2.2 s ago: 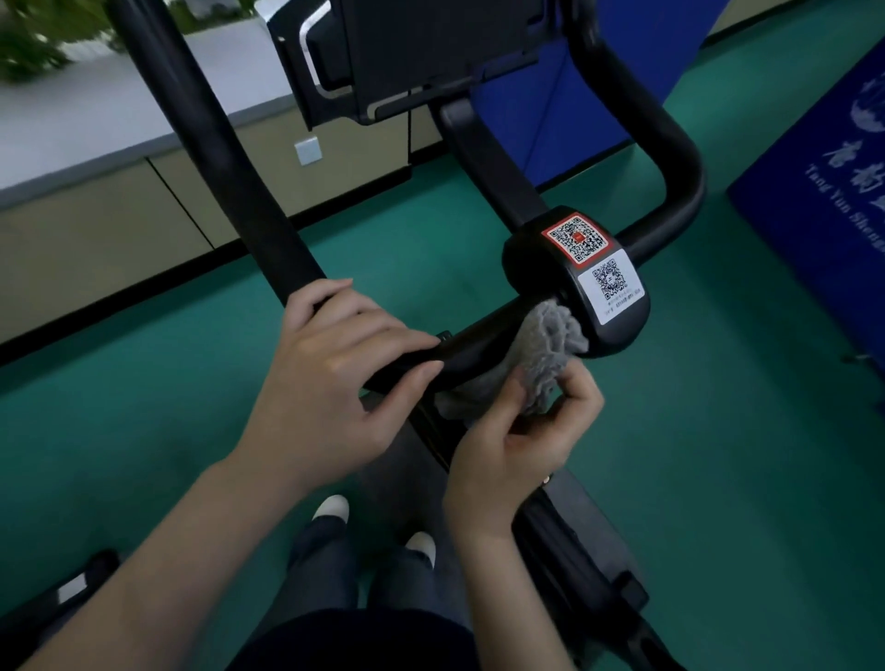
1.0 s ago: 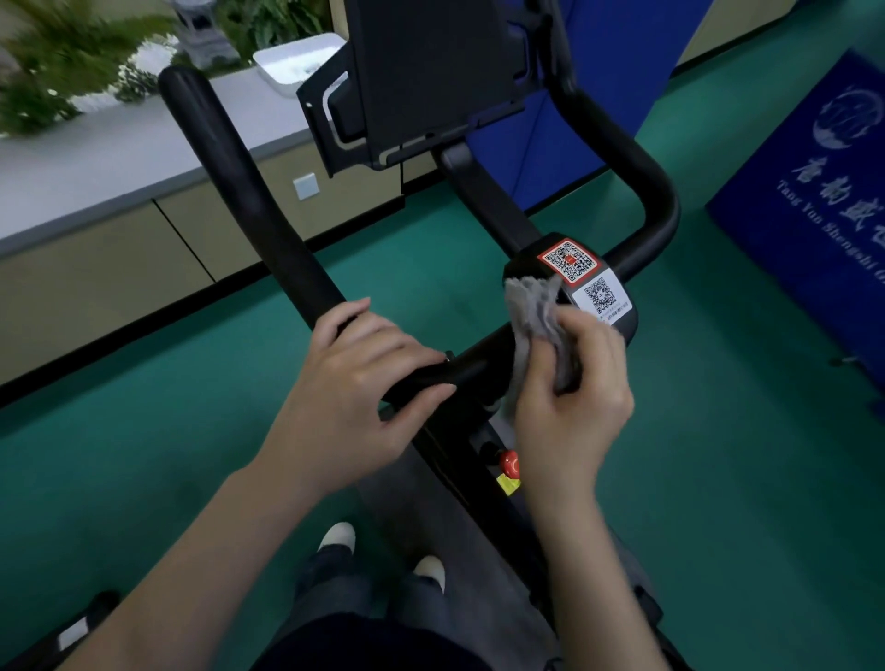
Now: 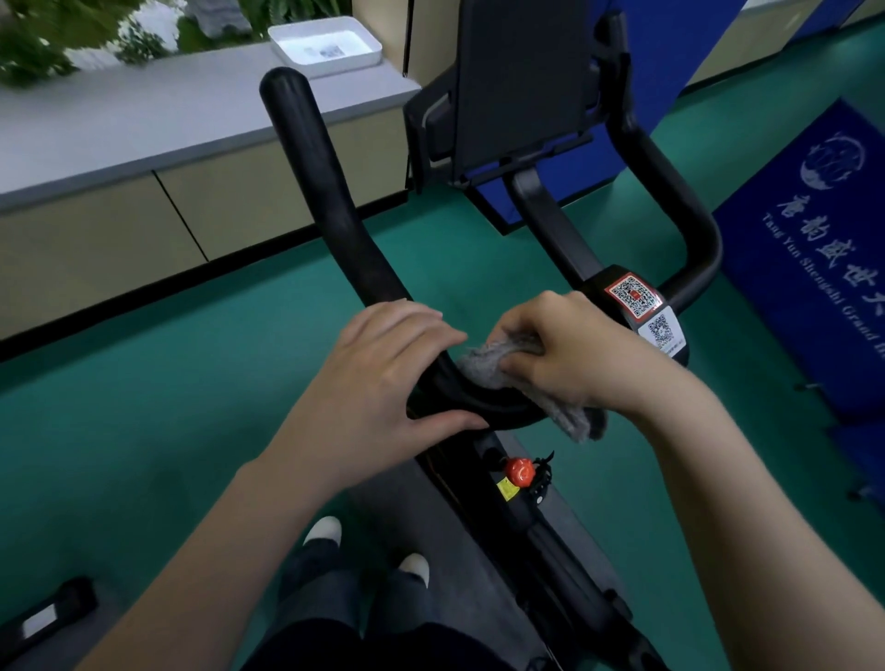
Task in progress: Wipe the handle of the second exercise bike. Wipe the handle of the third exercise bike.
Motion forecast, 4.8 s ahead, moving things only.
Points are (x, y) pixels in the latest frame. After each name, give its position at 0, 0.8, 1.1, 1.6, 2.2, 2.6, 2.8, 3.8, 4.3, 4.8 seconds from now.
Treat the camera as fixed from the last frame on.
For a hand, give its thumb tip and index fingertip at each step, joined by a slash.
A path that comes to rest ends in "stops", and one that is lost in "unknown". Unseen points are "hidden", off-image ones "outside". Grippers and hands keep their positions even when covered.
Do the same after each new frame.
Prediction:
gray cleaning cloth: (526, 380) (600, 449) (590, 396) (537, 426) (473, 446) (433, 439) (388, 439) (295, 523) outside outside
left hand: (490, 417)/(457, 342) (492, 412)/(459, 345) (484, 416)/(458, 349) (470, 415)/(459, 353) (447, 408)/(456, 349) (426, 400)/(449, 348) (392, 384)/(416, 336) (186, 594)/(159, 544) outside outside
right hand: (500, 358)/(479, 355) (622, 448)/(643, 439) (576, 398)/(602, 399) (519, 425)/(543, 430) (460, 440)/(480, 447) (417, 430)/(435, 434) (389, 440)/(406, 438) (301, 491)/(298, 479) outside outside

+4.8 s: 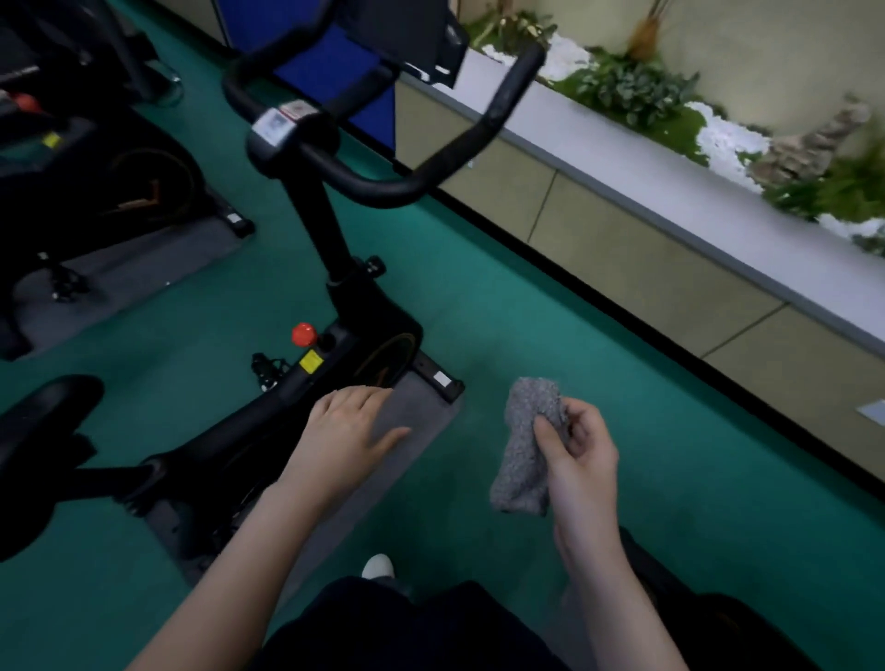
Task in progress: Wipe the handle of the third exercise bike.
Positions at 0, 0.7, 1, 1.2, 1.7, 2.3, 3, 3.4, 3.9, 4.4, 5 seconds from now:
gray cleaning cloth: (527, 444) (423, 346) (422, 288) (393, 254) (336, 160) (326, 160) (309, 147) (337, 172) (350, 170) (359, 171) (353, 178)
left hand: (409, 424)/(392, 382) (317, 356)/(298, 330) (327, 309)/(308, 283) (321, 269)/(303, 243) (279, 138)/(279, 115) (292, 131)/(303, 113) (287, 131)/(301, 110) (288, 129)/(302, 112) (304, 148)/(310, 122) stops
right hand: (536, 418)/(542, 407) (426, 326)/(426, 313) (419, 271)/(418, 257) (390, 241)/(385, 220) (346, 151)/(336, 122) (335, 150)/(334, 132) (319, 142)/(318, 124) (349, 162)/(352, 152) (356, 147)/(354, 139) (343, 150)/(340, 146) (352, 191)/(356, 167)

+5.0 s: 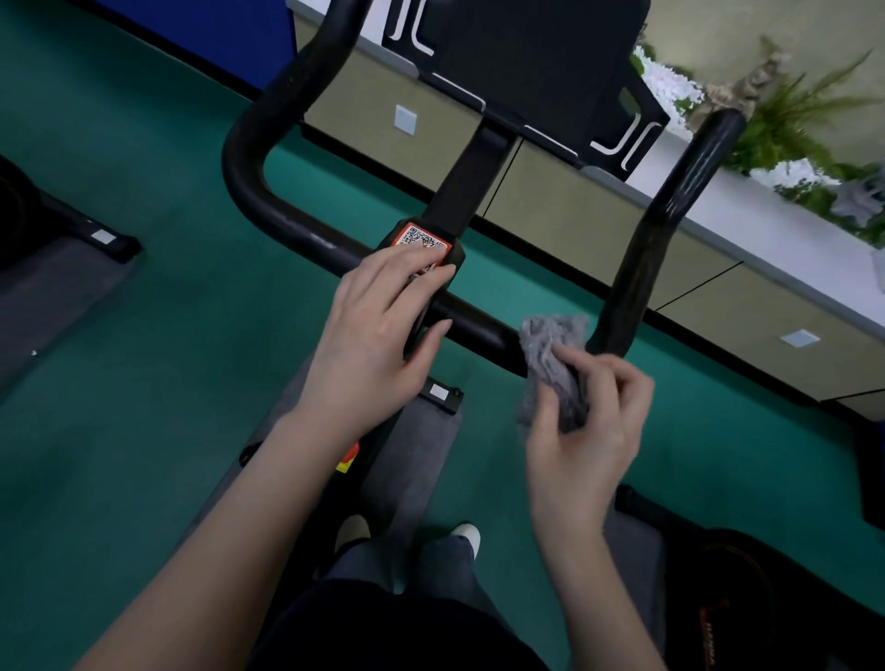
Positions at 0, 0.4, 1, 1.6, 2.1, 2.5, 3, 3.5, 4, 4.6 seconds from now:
gray cleaning cloth: (552, 367) (498, 382) (471, 370) (465, 371) (432, 370) (464, 386) (489, 415) (593, 400) (602, 351) (613, 352)
left hand: (440, 317)/(442, 268) (439, 306)/(443, 268) (421, 296)/(438, 272) (425, 299)/(441, 273) (425, 299)/(443, 272) (430, 307)/(442, 273) (509, 352)/(509, 319) (512, 351)/(509, 321) (519, 355)/(508, 322) (567, 360)/(545, 340)
right hand: (551, 384)/(560, 353) (492, 386)/(525, 389) (463, 373)/(484, 382) (457, 368)/(481, 381) (440, 358)/(452, 354) (481, 365)/(488, 349) (510, 380)/(506, 374) (603, 395)/(621, 379) (606, 362)/(604, 341) (615, 360)/(620, 337)

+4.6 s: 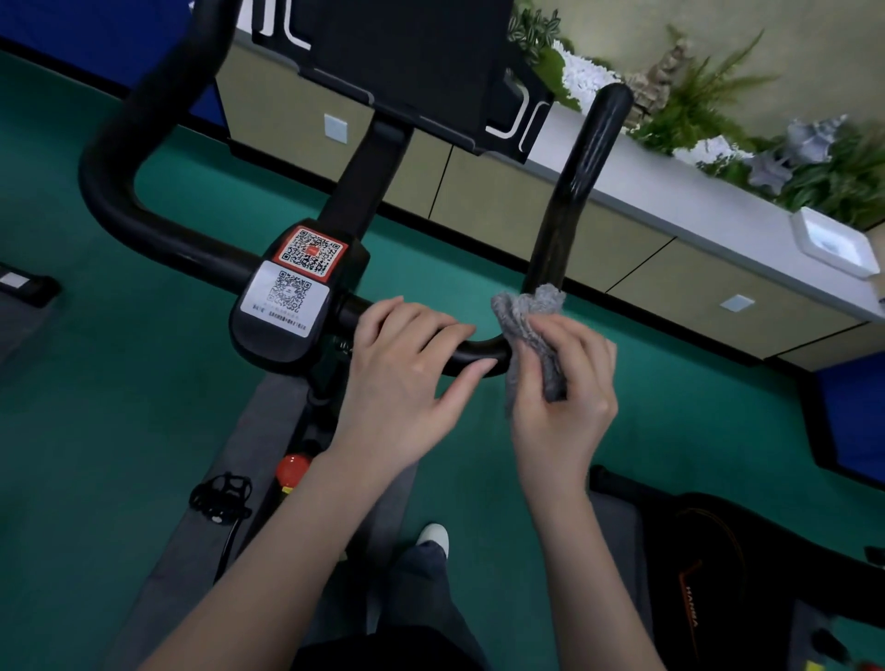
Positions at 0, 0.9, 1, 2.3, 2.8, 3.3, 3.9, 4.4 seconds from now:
gray cleaning cloth: (528, 336) (544, 302) (548, 293) (535, 281) (508, 287) (511, 275) (524, 237) (567, 240)
left hand: (483, 350)/(462, 332) (490, 333)/(455, 328) (489, 336)/(454, 330) (504, 347)/(469, 332) (525, 347)/(487, 335) (530, 335)/(485, 328) (538, 327)/(492, 325) (547, 324)/(508, 319)
right hand: (532, 345)/(532, 320) (556, 307)/(547, 291) (560, 301)/(553, 285) (543, 291)/(532, 273) (516, 272)/(495, 269) (522, 261)/(499, 262) (537, 228)/(521, 227) (575, 250)/(569, 233)

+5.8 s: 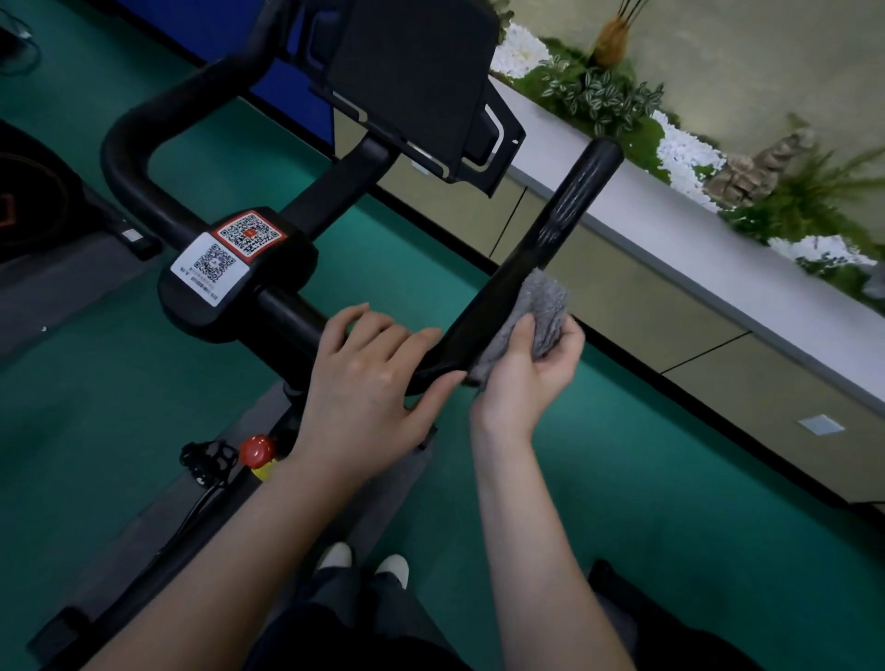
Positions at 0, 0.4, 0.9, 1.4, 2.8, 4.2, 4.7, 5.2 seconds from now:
gray cleaning cloth: (530, 318) (536, 313) (541, 248) (543, 212) (608, 192) (525, 300) (504, 362) (533, 320)
left hand: (452, 358)/(425, 334) (468, 341)/(440, 318) (491, 323)/(459, 288) (508, 317)/(468, 302) (520, 302)/(491, 287) (511, 296)/(492, 276) (511, 293)/(497, 268) (514, 296)/(485, 277)
right hand: (527, 324)/(543, 312) (527, 316)/(542, 306) (543, 271)/(539, 248) (570, 229)/(552, 216) (607, 198)/(623, 175) (516, 288)/(518, 274) (496, 330)/(490, 318) (537, 292)/(539, 276)

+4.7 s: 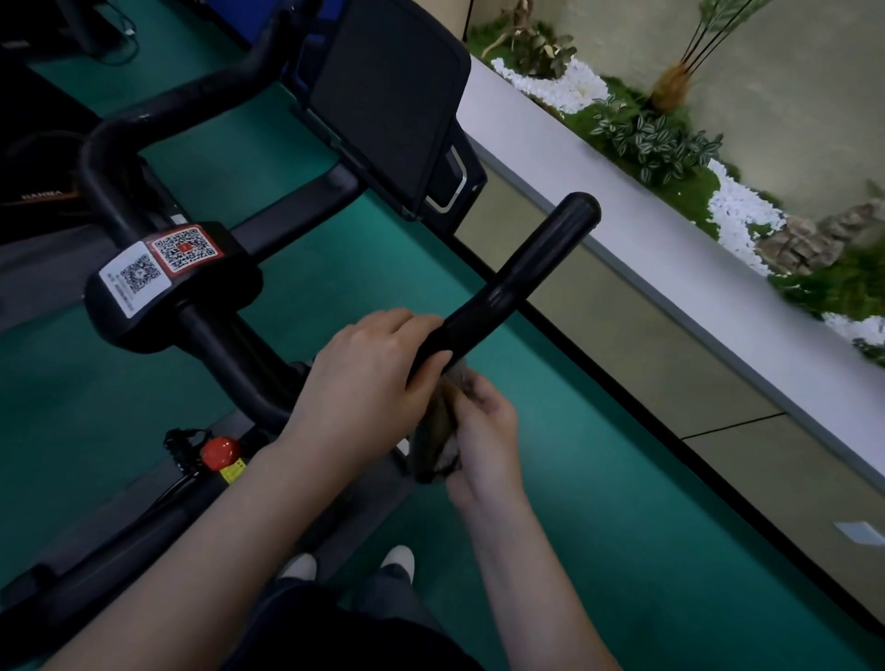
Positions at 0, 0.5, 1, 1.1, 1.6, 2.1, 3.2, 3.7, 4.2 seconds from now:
gray cleaning cloth: (438, 422) (481, 380) (432, 293) (425, 297) (447, 294) (490, 243) (583, 204) (599, 189) (577, 270)
left hand: (444, 351)/(439, 320) (444, 356)/(426, 328) (436, 361)/(413, 350) (437, 358)/(412, 350) (446, 325)/(426, 319) (487, 304)/(467, 292) (506, 315)/(495, 266) (501, 320)/(492, 269) (497, 323)/(496, 275)
right hand: (439, 384)/(430, 371) (492, 350)/(494, 333) (437, 294)/(426, 280) (425, 297)/(414, 288) (464, 288)/(446, 292) (517, 232)/(504, 240) (586, 215)/(584, 183) (595, 182)/(591, 143) (584, 249)/(585, 237)

